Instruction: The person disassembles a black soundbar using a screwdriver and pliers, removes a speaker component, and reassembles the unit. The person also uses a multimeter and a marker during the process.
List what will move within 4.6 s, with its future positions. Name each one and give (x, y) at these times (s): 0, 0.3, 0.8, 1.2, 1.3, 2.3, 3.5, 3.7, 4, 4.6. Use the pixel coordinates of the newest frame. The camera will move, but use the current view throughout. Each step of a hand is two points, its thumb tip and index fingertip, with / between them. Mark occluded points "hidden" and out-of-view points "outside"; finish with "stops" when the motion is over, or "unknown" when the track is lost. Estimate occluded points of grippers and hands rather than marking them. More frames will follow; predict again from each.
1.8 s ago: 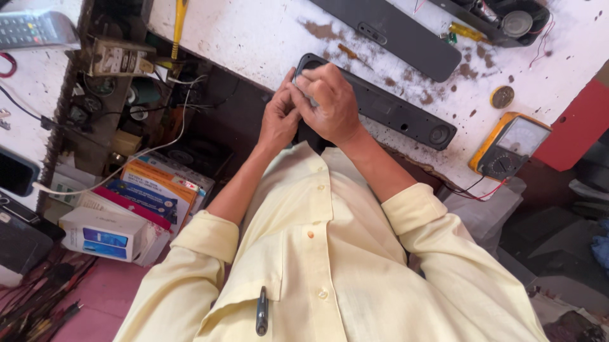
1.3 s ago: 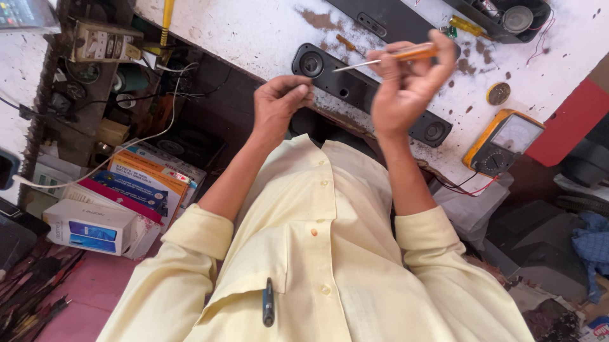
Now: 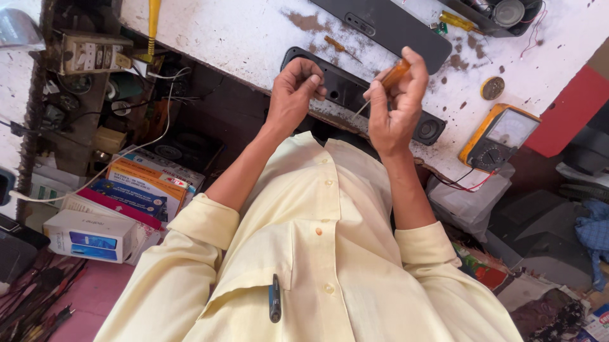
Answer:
orange-handled screwdriver: (385, 84) (398, 88) (404, 94) (372, 74) (360, 72) (321, 89) (345, 111) (331, 101) stops
black soundbar with two speakers: (360, 93) (365, 96) (367, 96) (360, 95) (353, 94) (381, 121) (378, 127) (379, 130) (373, 128) (371, 127)
left hand: (318, 75)/(320, 76) (318, 71)/(325, 70) (313, 73)/(327, 66) (313, 80)/(321, 54) (312, 83)/(318, 57) (319, 91)/(321, 78) (316, 109)/(316, 75) (316, 116)/(308, 72) (301, 121)/(306, 71) (289, 105)/(305, 71)
right hand: (377, 84)/(408, 55) (390, 85)/(424, 61) (398, 90)/(437, 69) (365, 74)/(398, 57) (352, 71)/(379, 55) (318, 93)/(327, 87) (316, 97)/(334, 105) (322, 101)/(334, 101) stops

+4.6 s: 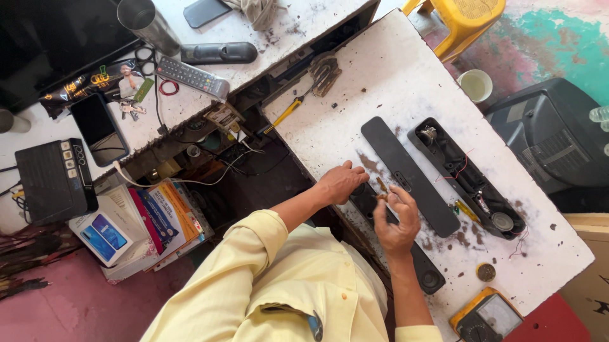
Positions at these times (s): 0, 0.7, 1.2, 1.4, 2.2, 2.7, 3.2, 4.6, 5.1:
orange-handled screwdriver: (388, 198) (386, 195) (389, 199) (388, 198) (387, 198) (383, 194) hidden (470, 275) (454, 261)
black soundbar with two speakers: (397, 236) (394, 233) (393, 233) (393, 234) (393, 230) (390, 230) (407, 218) (466, 245) (426, 216)
left hand: (342, 191)/(365, 176) (344, 188)/(368, 177) (343, 189)/(368, 177) (343, 190)/(368, 176) (341, 190)/(368, 176) (342, 188)/(368, 175) (346, 185)/(371, 173) (357, 191)/(378, 179) (341, 185)/(361, 160)
right hand: (382, 196)/(390, 201) (380, 194)/(389, 201) (378, 193)/(390, 206) (380, 194)/(389, 204) (377, 192)/(391, 204) (377, 194)/(387, 204) (390, 187)/(397, 199) (456, 274)/(465, 274) (443, 262)/(454, 264)

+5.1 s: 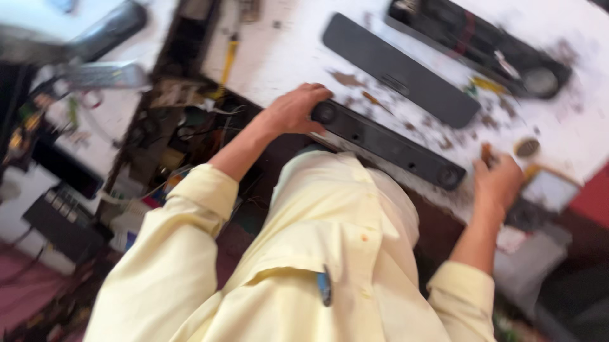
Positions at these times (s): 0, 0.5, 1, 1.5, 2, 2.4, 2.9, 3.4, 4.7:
black soundbar with two speakers: (388, 143) (360, 148) (360, 148) (360, 148) (360, 148) (360, 148) (360, 148) (360, 148) (351, 123)
black mesh speaker grille with logo: (58, 23) (58, 23) (58, 23) outside (336, 69) (379, 105) (382, 138) (382, 137) (382, 127)
right hand: (474, 160)/(490, 156) (498, 174)/(499, 176) (497, 176)/(497, 176) (522, 172)/(525, 171) (385, 120)/(421, 61) (413, 155)/(428, 128) (395, 183)/(424, 147) (400, 170)/(409, 138) (393, 165)/(407, 129)

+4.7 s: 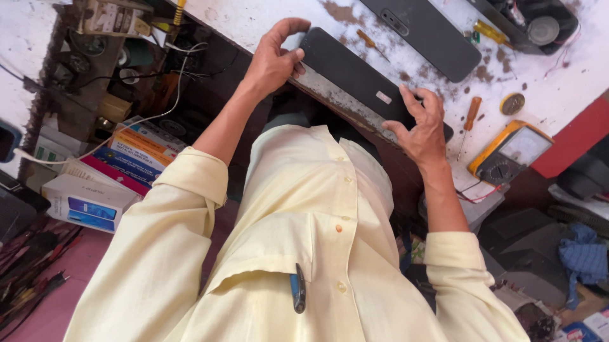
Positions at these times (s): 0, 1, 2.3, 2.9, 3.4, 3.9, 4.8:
black soundbar with two speakers: (371, 90) (435, 92) (365, 78) (348, 68) (360, 76) (400, 88) (347, 78)
black mesh speaker grille with logo: (373, 83) (380, 85) (375, 86) (366, 77) (371, 80) (398, 89) (348, 74)
left hand: (300, 52)/(308, 26) (328, 46)/(330, 20) (318, 50)/(313, 21) (307, 47)/(312, 22) (312, 48)/(317, 27) (334, 51)/(333, 34) (291, 160)/(281, 150)
right hand: (381, 128)/(402, 87) (446, 132)/(458, 123) (322, 31)/(326, 22) (312, 25)/(316, 19) (316, 24)/(319, 19) (486, 119)/(497, 115) (321, 103)/(325, 81)

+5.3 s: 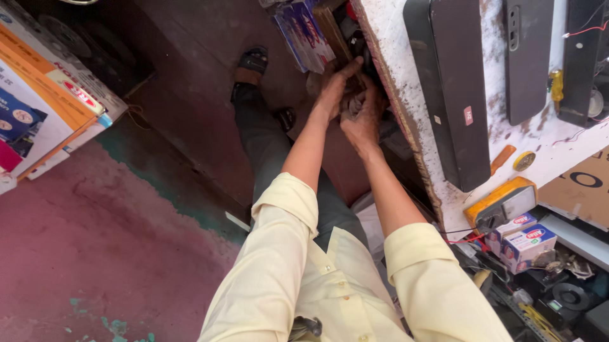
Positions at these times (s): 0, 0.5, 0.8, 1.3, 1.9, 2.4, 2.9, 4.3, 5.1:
wooden tool drawer: (343, 46) (323, 65) (319, 74) (313, 71) (310, 69) (313, 67) (313, 68) (316, 65) (309, 71)
green-handled screwdriver: hidden (358, 122) (358, 122) (358, 122) (358, 122) (358, 122) (358, 122) (354, 112) (335, 88)
pliers with long light-blue handles: hidden (342, 92) (342, 92) (342, 92) (342, 92) (332, 90) (337, 83) (335, 49) (335, 49)
thin orange-handled tool: hidden (368, 108) (368, 108) (368, 108) (368, 108) (368, 108) (368, 108) (368, 108) (351, 105)
left hand: (357, 61)/(345, 58) (299, 96)/(296, 91) (289, 103)/(288, 100) (286, 100)/(292, 97) (284, 97)/(289, 97) (284, 99)/(288, 93) (284, 98)/(285, 97) (291, 93)/(308, 98) (285, 78)/(302, 84)
right hand: (345, 105)/(363, 73) (345, 130)/(343, 123) (362, 112)/(365, 114) (324, 110)/(327, 118) (331, 94)/(334, 85) (310, 112)/(316, 85) (340, 75)/(343, 76) (312, 110)/(312, 112) (359, 107)/(358, 103)

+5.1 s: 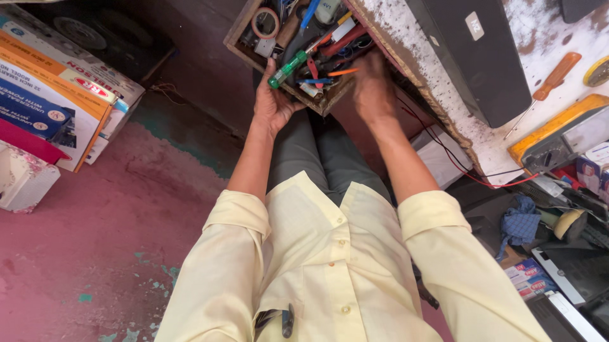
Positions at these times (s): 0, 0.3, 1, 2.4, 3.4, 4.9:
black soundbar with two speakers: (466, 33) (466, 33) (466, 33) (466, 33) (466, 33) (447, 32)
black mesh speaker grille with logo: (477, 30) (477, 30) (477, 30) (477, 30) (477, 30) (455, 27)
thin orange-handled tool: (344, 72) (357, 85) (356, 66) (356, 66) hidden hidden
small cutters with dark-blue handles: (319, 82) (319, 82) (312, 107) (312, 102) hidden hidden
red-and-grey-handled pliers: (313, 69) (313, 69) (313, 69) (349, 96) (511, 304) hidden
left hand: (267, 62)/(293, 62) (269, 60)/(296, 61) (265, 57)/(296, 60) (268, 62)/(298, 63) outside outside
right hand: (360, 72)/(357, 67) (369, 76)/(362, 63) (331, 115)/(324, 105) (370, 88)/(358, 71) (414, 229)/(415, 211) outside

